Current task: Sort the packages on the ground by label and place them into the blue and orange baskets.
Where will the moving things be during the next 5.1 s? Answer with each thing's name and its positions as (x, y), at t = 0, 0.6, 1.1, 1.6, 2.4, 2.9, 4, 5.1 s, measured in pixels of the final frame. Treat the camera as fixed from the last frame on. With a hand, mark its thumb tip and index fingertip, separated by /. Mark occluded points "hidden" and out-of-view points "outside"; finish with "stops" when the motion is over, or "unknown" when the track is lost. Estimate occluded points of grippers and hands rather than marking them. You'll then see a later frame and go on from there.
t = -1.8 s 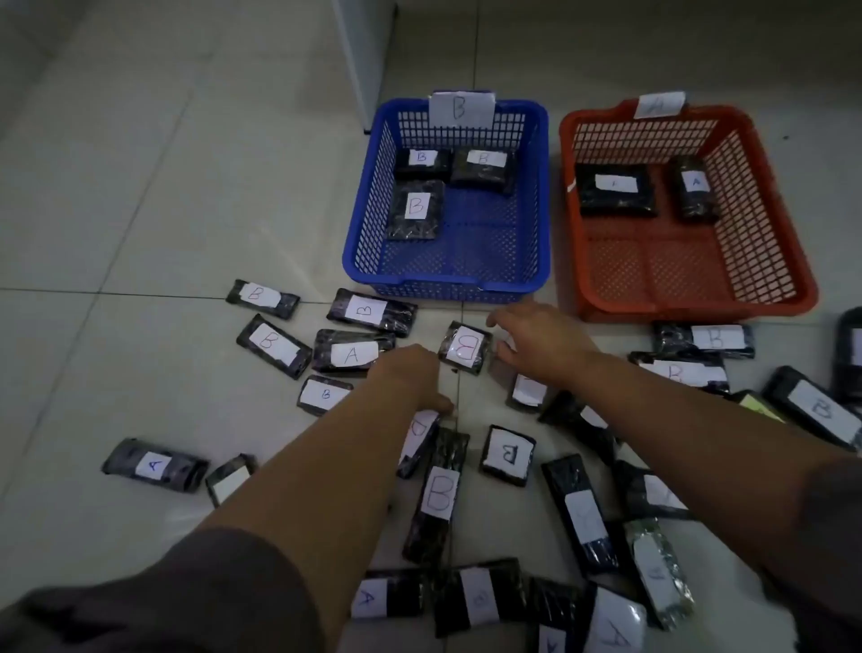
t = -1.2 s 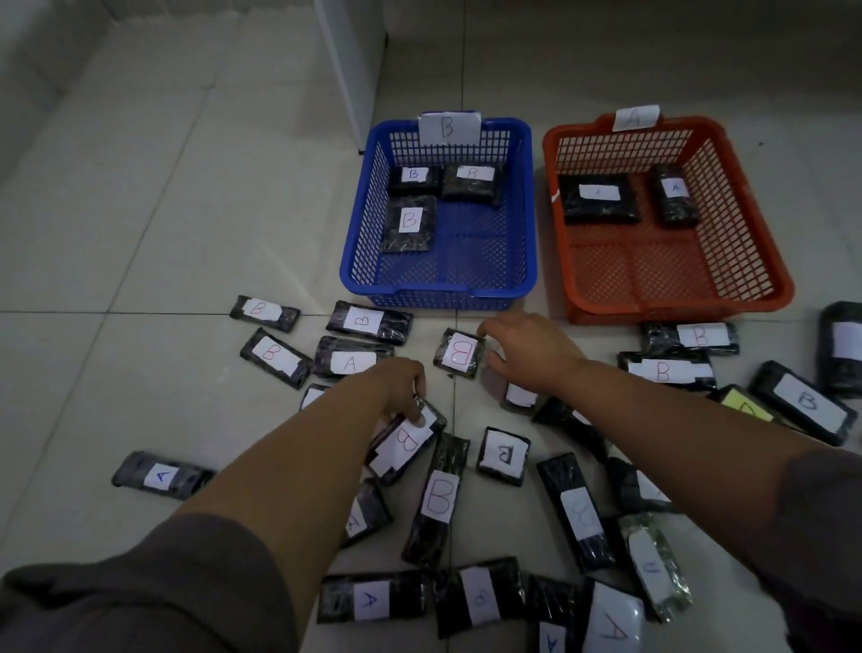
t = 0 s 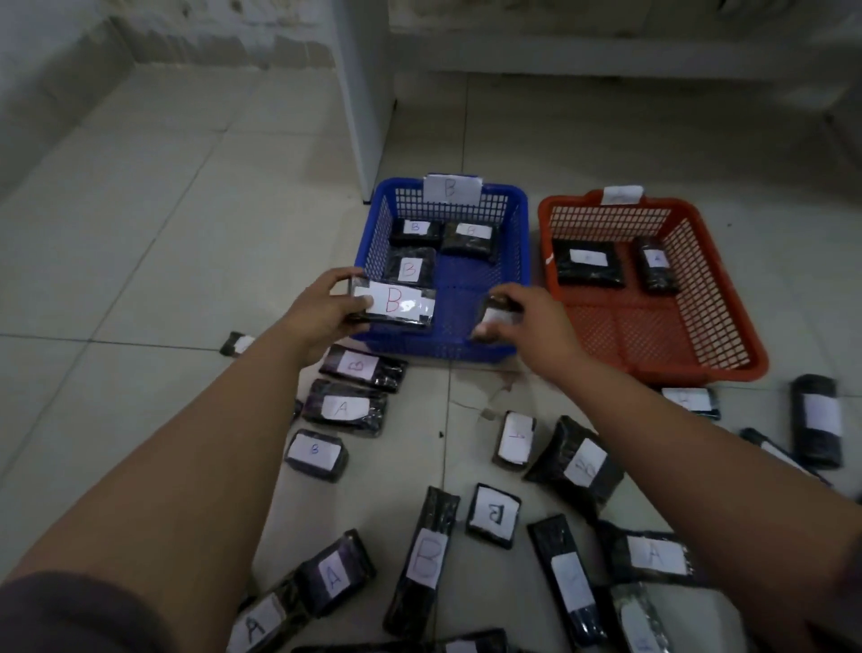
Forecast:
black package with long white label, red B: (393, 303) (424, 318) (419, 326) (412, 325) stops
small square package, red B label: (496, 318) (469, 313) (472, 331) stops
black rectangular package, A label: (345, 407) (345, 407) (345, 407) (345, 407) (300, 377) (267, 358) (402, 287) (642, 308)
black rectangular package, B label: (362, 368) (362, 368) (362, 368) (362, 368) (362, 368) (359, 384) (462, 291) (467, 295)
left hand: (371, 304)/(369, 276) (408, 312)/(407, 287) (400, 316)/(417, 299) (329, 341)/(304, 344) (310, 406)/(298, 358) (279, 381)/(251, 332) (414, 307)/(388, 246) (581, 364)/(569, 311)
right hand: (475, 331)/(483, 297) (474, 309)/(480, 291) (493, 320)/(484, 313) (435, 328)/(427, 307) (377, 412)/(376, 375) (386, 413)/(386, 365) (484, 308)/(484, 290) (661, 315)/(663, 284)

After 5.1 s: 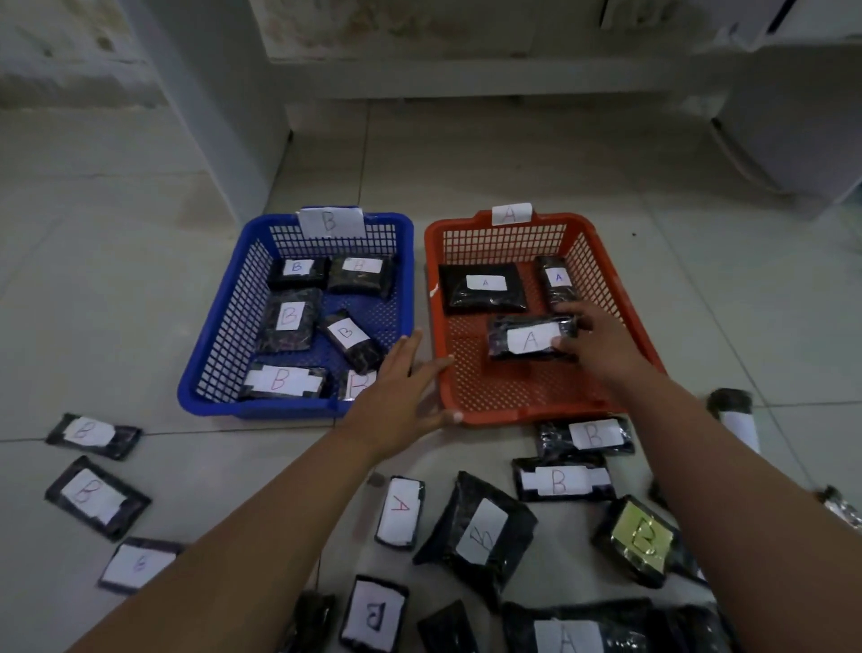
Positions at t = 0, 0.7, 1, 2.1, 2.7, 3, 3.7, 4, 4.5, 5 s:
black rectangular package, A label: (532, 337) (483, 364) stops
flat dark package, red B label: (96, 497) (96, 497) (96, 497) outside (36, 348) (248, 320) (309, 343) (307, 344) (285, 345) (285, 345)
slim dark package, red B label: (93, 434) (93, 434) (93, 434) (92, 431) (223, 352) (359, 322) (354, 310) (353, 304) (360, 307) (360, 307)
small package, red A label: (400, 512) (400, 512) (400, 512) (400, 512) (400, 512) (400, 512) (400, 512) (400, 512) (400, 512) (398, 536)
left hand: (463, 413)/(451, 349) (442, 403)/(434, 342) (214, 356)/(221, 337) outside (68, 359)/(30, 342) (266, 339)/(242, 302) (310, 355)/(305, 330) (301, 339)/(293, 292) (360, 449)/(390, 432) (382, 523)/(417, 518)
right hand: (554, 343)/(552, 308) (519, 347)/(513, 337) (367, 354)/(353, 327) (94, 450)/(89, 427) (231, 371)/(212, 320) (373, 350)/(355, 308) (375, 314)/(363, 304) (368, 307)/(347, 290) (440, 419)/(421, 394) (493, 518)/(484, 465)

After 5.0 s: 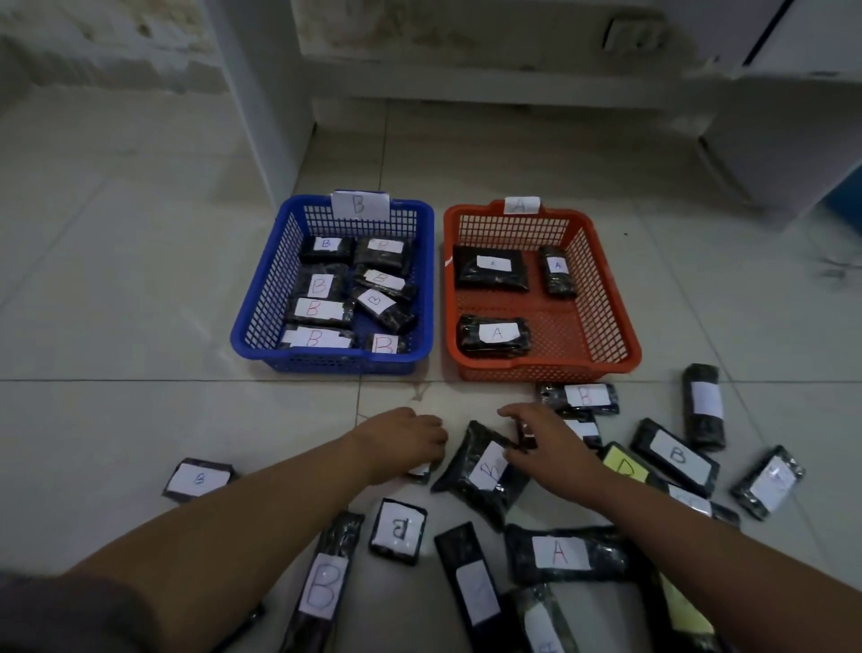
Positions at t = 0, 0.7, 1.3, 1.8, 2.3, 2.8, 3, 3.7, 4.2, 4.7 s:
small package, red A label: (419, 467) (391, 348) (507, 327) (498, 295) (483, 291) stops
puffy black pouch, B label: (483, 470) (486, 445) (583, 296) (572, 307) (539, 281) (360, 271) (357, 282) (364, 309) stops
long narrow dark package, B label: (323, 584) (323, 584) (323, 584) (323, 584) (323, 584) (323, 584) (323, 584) (323, 584) (323, 584) (340, 528)
left hand: (405, 458)/(435, 456) (400, 373)/(399, 330) (511, 346)/(504, 315) (491, 305)/(490, 283) (409, 302)/(414, 275) (321, 336)/(287, 304) (323, 335)/(272, 302) (321, 346)/(296, 316) (350, 535)/(326, 515) (347, 556)/(333, 502)
right hand: (502, 451)/(495, 410) (503, 470)/(473, 415) (572, 318)/(606, 276) (565, 328)/(599, 283) (524, 304)/(562, 257) (352, 301)/(373, 245) (349, 307)/(370, 253) (367, 343)/(361, 303) (410, 542)/(404, 483) (407, 546)/(361, 485)

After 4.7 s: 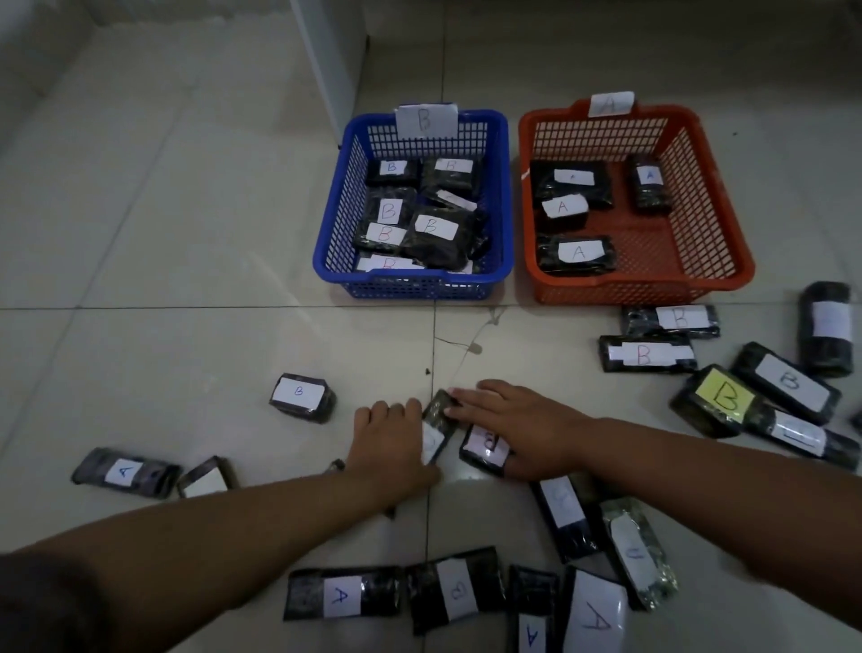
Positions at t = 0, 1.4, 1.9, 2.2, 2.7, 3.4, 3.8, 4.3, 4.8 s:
long narrow dark package, B label: (427, 439) (378, 229) (378, 236) stops
small square black package, bold B label: (486, 447) (444, 265) (450, 261) stops
long black package, faint B label: (563, 505) (563, 505) (563, 505) (563, 505) (540, 498) (489, 262) (474, 188) (471, 216) (468, 226)
olive green package, A label: (637, 552) (637, 552) (637, 552) (637, 552) (637, 552) (609, 410) (592, 174) (629, 205) (623, 245)
left hand: (435, 463)/(418, 416) (394, 245)/(363, 231) (457, 299)/(465, 282) (538, 469)/(568, 436) (528, 504)/(547, 480) (494, 292)/(476, 246) (489, 211)/(458, 175) (480, 230)/(453, 206) (482, 235)/(452, 218)
right hand: (492, 457)/(445, 401) (444, 260)/(454, 249) (536, 264)/(541, 248) (635, 379)/(626, 358) (694, 539)/(625, 492) (613, 443)/(614, 383) (577, 206)/(612, 153) (644, 215)/(663, 177) (614, 252)/(638, 224)

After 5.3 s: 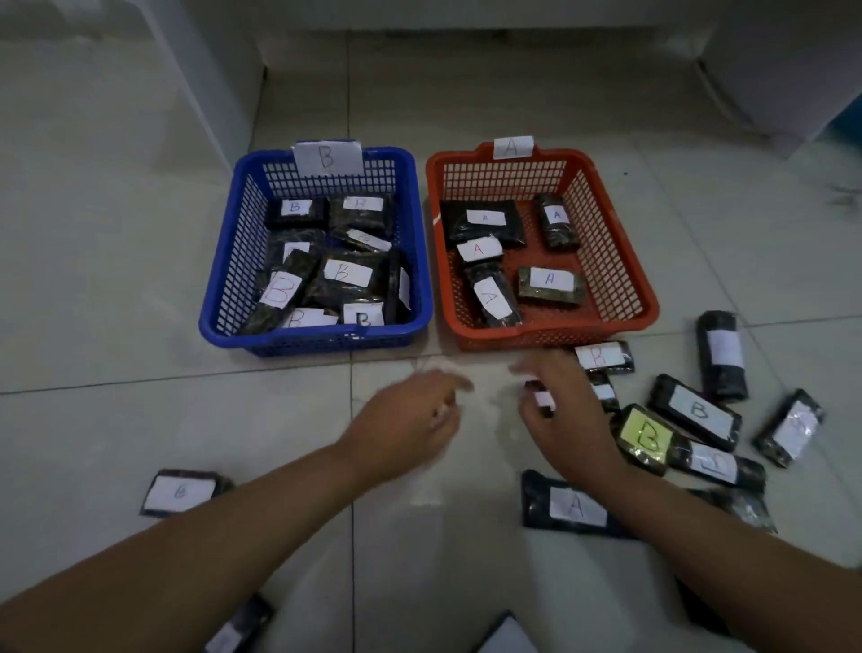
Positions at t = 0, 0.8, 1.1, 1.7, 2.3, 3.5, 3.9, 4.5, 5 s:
large long black package, red A label: (579, 506) (441, 417) (379, 370) (564, 271) (545, 287) (542, 299) stops
small dark package, blue B label: (185, 493) (175, 508) (193, 501) (297, 283) (312, 319) stops
short dark package, blue A label: (237, 629) (237, 629) (237, 629) hidden hidden (230, 612) (289, 511) (348, 491) (526, 325)
olive shiny package, bold A label: outside outside outside outside outside outside outside (212, 605) (396, 399)
left hand: (461, 405)/(477, 381) (179, 509)/(185, 435) (193, 515)/(201, 467) (307, 310)/(296, 256) (311, 317)/(300, 281) outside/(1, 578) outside/(151, 652) outside/(224, 548) (395, 443)/(421, 364)
right hand: (524, 392)/(510, 369) (440, 459)/(414, 397) (386, 394)/(349, 339) (570, 296)/(573, 246) (532, 310)/(546, 291) (252, 626)/(201, 592) (309, 536)/(270, 486) (370, 513)/(329, 464) (540, 370)/(533, 301)

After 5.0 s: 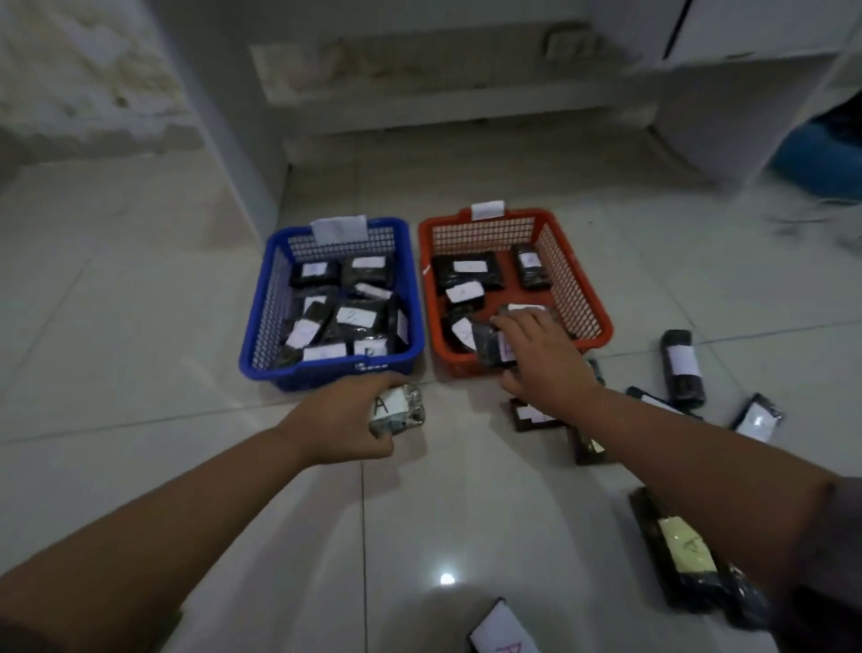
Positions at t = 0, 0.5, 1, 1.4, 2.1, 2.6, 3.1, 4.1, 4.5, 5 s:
short dark package, blue A label: (496, 345) (555, 268) (542, 296) stops
olive shiny package, bold A label: (393, 408) (458, 286) (498, 304) (494, 294) (483, 300) stops
long grey package, blue A label: outside outside outside outside outside outside (8, 636) (104, 475) (280, 394) (291, 403)
olive package with large label, blue B: (92, 643) (92, 643) (92, 643) (92, 643) (92, 643) (92, 643) (88, 623) (228, 410) (344, 290) (286, 293)
left hand: (392, 439)/(411, 378) (464, 310)/(456, 261) (502, 318)/(494, 289) (482, 307)/(475, 262) (281, 434)/(299, 399) (116, 567)/(142, 513) outside/(9, 600) (118, 498)/(100, 455) (283, 414)/(290, 379) (300, 415)/(312, 369)
right hand: (510, 381)/(500, 325) (550, 288)/(571, 246) (558, 301)/(557, 281) (537, 304)/(543, 272) (407, 367)/(396, 352) (195, 515)/(179, 488) (108, 632)/(122, 577) (258, 441)/(251, 377) (367, 321)/(355, 273) (311, 316)/(301, 288)

